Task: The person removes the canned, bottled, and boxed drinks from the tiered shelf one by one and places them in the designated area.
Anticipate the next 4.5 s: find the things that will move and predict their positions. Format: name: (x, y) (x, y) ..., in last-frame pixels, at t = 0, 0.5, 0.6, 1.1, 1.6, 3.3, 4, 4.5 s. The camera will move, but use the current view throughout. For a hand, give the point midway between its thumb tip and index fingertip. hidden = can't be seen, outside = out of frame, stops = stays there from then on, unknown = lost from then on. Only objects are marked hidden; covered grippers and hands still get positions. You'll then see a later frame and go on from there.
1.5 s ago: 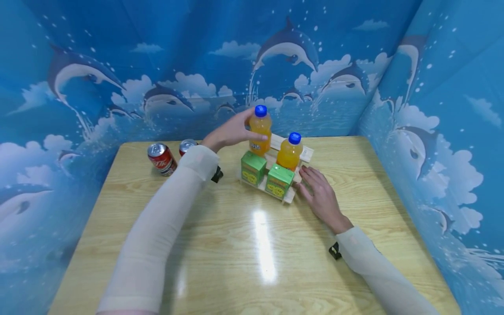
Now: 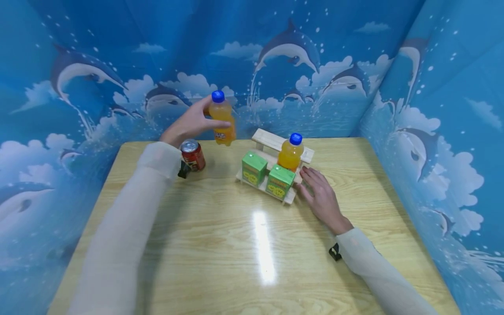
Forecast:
orange soda bottle with blue cap: (223, 120) (204, 119) (201, 119) (186, 121) (169, 125) (126, 144) (128, 159) (128, 169)
left hand: (229, 112) (209, 111) (206, 110) (191, 111) (173, 115) (125, 133) (127, 148) (125, 158)

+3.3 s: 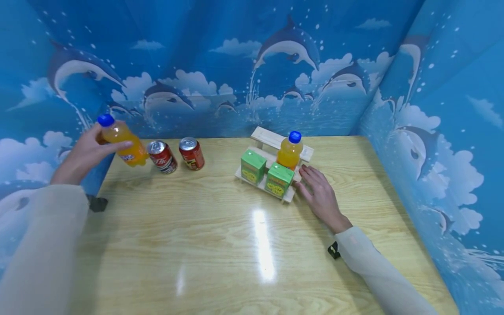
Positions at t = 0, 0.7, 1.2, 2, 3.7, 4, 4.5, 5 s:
orange soda bottle with blue cap: (124, 143) (126, 157) (126, 167) (127, 175) (128, 181) stops
left hand: (123, 131) (125, 147) (124, 156) (127, 163) (131, 173) (129, 169) (127, 158) (131, 147)

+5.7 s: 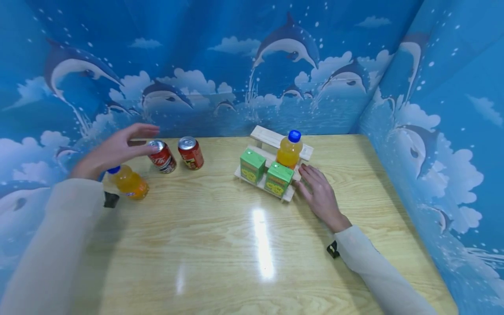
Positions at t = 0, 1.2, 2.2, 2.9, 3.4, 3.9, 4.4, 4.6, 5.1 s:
left hand: (158, 137) (216, 135) (251, 138) (274, 143) (287, 145) (295, 146) (295, 144) stops

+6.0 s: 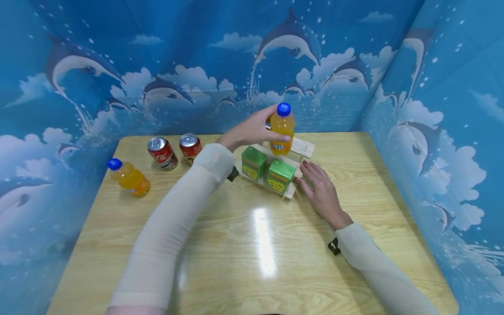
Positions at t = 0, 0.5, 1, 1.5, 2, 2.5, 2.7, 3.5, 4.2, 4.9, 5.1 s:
orange soda bottle with blue cap: (282, 129) (266, 120) (247, 119) (227, 123) (212, 126) (199, 134) (195, 135) (179, 146) (168, 157) (170, 164) (171, 166)
left hand: (291, 122) (274, 114) (254, 112) (234, 116) (220, 119) (206, 125) (201, 126) (184, 136) (174, 146) (173, 155) (173, 156)

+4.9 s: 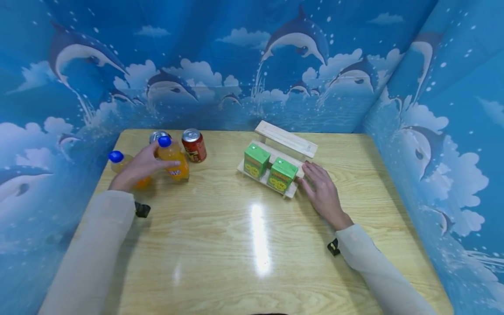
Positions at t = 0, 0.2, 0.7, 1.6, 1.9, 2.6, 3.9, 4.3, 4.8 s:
left hand: (176, 150) (176, 151) (176, 154) (174, 151) (175, 145) (180, 135) (214, 132) (223, 136) (230, 143)

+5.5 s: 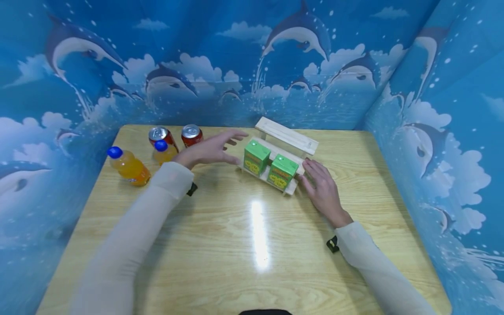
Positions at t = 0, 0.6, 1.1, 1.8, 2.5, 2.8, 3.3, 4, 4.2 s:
green drink carton: (256, 157) (256, 157) (256, 157) (256, 157) (258, 157) (257, 157) (250, 154) (231, 151) (227, 152)
left hand: (244, 147) (257, 152) (260, 154) (262, 154) (263, 153) (263, 154) (255, 150) (236, 145) (232, 146)

